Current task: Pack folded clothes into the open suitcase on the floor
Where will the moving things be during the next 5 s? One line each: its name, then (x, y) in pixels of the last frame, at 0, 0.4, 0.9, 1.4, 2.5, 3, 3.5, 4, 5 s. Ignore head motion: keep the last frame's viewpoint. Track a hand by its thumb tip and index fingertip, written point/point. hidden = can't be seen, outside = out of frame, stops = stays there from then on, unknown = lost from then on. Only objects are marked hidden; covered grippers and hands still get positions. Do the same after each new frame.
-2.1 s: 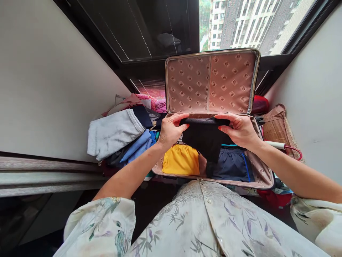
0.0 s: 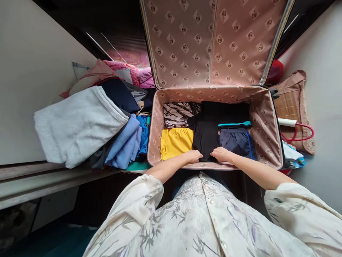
black folded garment: (206, 140) (206, 137) (198, 143) stops
light grey folded garment: (77, 125) (77, 125) (77, 125) (77, 125) (75, 127) outside (156, 163) (201, 164) (178, 117)
left hand: (197, 159)/(199, 159) (203, 161)/(205, 143) (203, 160)/(205, 145) (170, 167)/(171, 159) (64, 131)/(65, 134) outside/(11, 129) (128, 165)/(143, 148) (190, 152)/(191, 147) (169, 120)/(164, 108)
right hand: (216, 158)/(213, 157) (209, 156)/(203, 142) (209, 154)/(204, 142) (207, 148)/(201, 139) (90, 113)/(101, 112) outside (177, 157)/(176, 144) (211, 162)/(211, 156) unknown

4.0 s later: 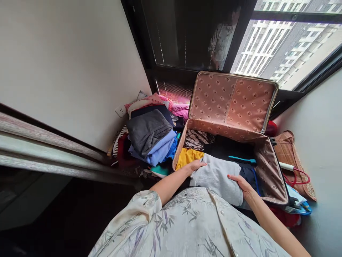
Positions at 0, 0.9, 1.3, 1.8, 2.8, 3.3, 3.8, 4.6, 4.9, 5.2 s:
light grey folded garment: (218, 177) (199, 141) (197, 142) (199, 139) stops
dark grey pants: (149, 131) (149, 131) (149, 131) (149, 131) (150, 129) (169, 132) (200, 146) (203, 158) (197, 163) (196, 161)
left hand: (209, 166)/(209, 163) (191, 141)/(190, 131) (194, 145)/(193, 137) (202, 152)/(202, 146) (139, 126)/(139, 125) (145, 124)/(156, 113) (197, 136)/(207, 125) (191, 146)/(191, 145) (191, 155)/(190, 147) (191, 158)/(198, 146)

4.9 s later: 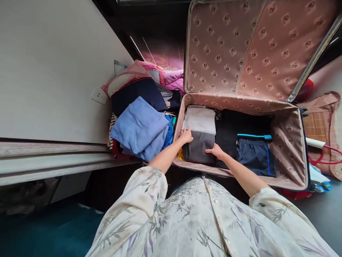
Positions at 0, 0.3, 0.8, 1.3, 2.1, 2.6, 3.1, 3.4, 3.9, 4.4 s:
dark grey pants: (200, 146) (198, 146) (209, 139) (198, 146) (200, 146) (198, 146) (199, 146) (203, 146) (199, 146) (200, 148)
left hand: (192, 139)/(190, 129) (191, 143)/(199, 128) (194, 137)/(198, 126) (187, 160)/(193, 158) (194, 150)/(203, 139) (193, 144)/(189, 140) (194, 144)/(190, 137) (195, 151)/(198, 136) (209, 140)/(204, 143) (202, 140)/(200, 141)
right hand: (205, 150)/(206, 144) (203, 149)/(202, 143) (217, 145)/(216, 138) (210, 152)/(202, 152) (209, 165)/(203, 163) (204, 147)/(208, 144) (206, 147)/(208, 147) (211, 146)/(214, 140) (209, 153)/(205, 146) (211, 151)/(208, 147)

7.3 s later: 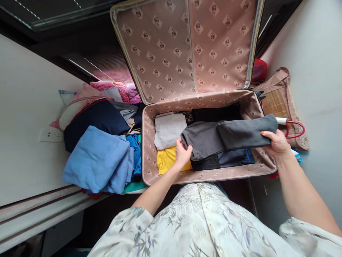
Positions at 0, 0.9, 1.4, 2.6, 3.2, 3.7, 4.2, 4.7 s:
dark grey pants: (224, 136) (229, 132) (225, 132) (230, 132) (254, 127) (217, 136) stops
left hand: (191, 145)/(185, 140) (218, 143)/(218, 140) (221, 130)/(223, 136) (223, 137)/(209, 132) (199, 143)/(198, 136) (199, 149)/(198, 141) (201, 149)/(199, 142) (203, 149)/(201, 142)
right hand: (261, 133)/(264, 128) (256, 127)/(258, 123) (245, 132)/(244, 128) (262, 131)/(265, 123) (321, 124)/(337, 114) (223, 139)/(221, 131) (219, 140)/(221, 134) (220, 136)/(217, 128)

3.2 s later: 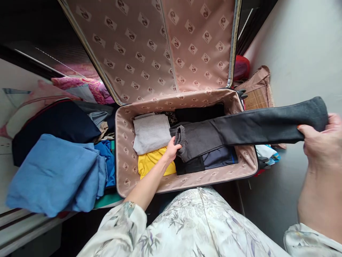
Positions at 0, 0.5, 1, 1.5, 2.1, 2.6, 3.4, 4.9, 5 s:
dark grey pants: (235, 130) (201, 138) (200, 138) (200, 138) (201, 137) (201, 137) (179, 144) (181, 143) (182, 143)
left hand: (182, 146)/(181, 139) (181, 153)/(180, 145) (183, 154)/(182, 145) (186, 153)/(184, 145) (183, 145)/(179, 143) (184, 144)/(180, 141) (150, 146)/(148, 141) (193, 148)/(194, 142) (192, 148)/(193, 143)
right hand: (297, 127)/(311, 117) (207, 141)/(205, 133) (204, 141)/(206, 135) (204, 138)/(202, 129) (223, 133)/(226, 130) (221, 134)/(230, 123) (210, 144)/(213, 135) (216, 130)/(218, 124) (213, 134)/(218, 130)

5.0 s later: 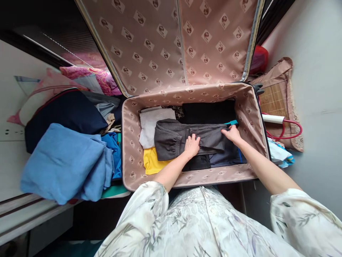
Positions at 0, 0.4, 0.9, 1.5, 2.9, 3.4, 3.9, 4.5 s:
dark grey pants: (188, 139) (189, 139) (189, 137) (193, 138) (179, 139) (180, 139) (181, 140) (176, 140)
left hand: (198, 145)/(200, 139) (198, 146)/(203, 138) (206, 135)/(209, 132) (204, 148)/(205, 143) (171, 141)/(169, 137) (176, 143)/(174, 145) (176, 141)/(176, 138) (166, 156)/(167, 149)
right hand: (221, 132)/(226, 127) (224, 139)/(227, 132) (225, 139)/(225, 126) (227, 140)/(233, 136) (177, 157)/(174, 148) (176, 156)/(175, 152) (175, 154)/(171, 151) (173, 143)/(173, 142)

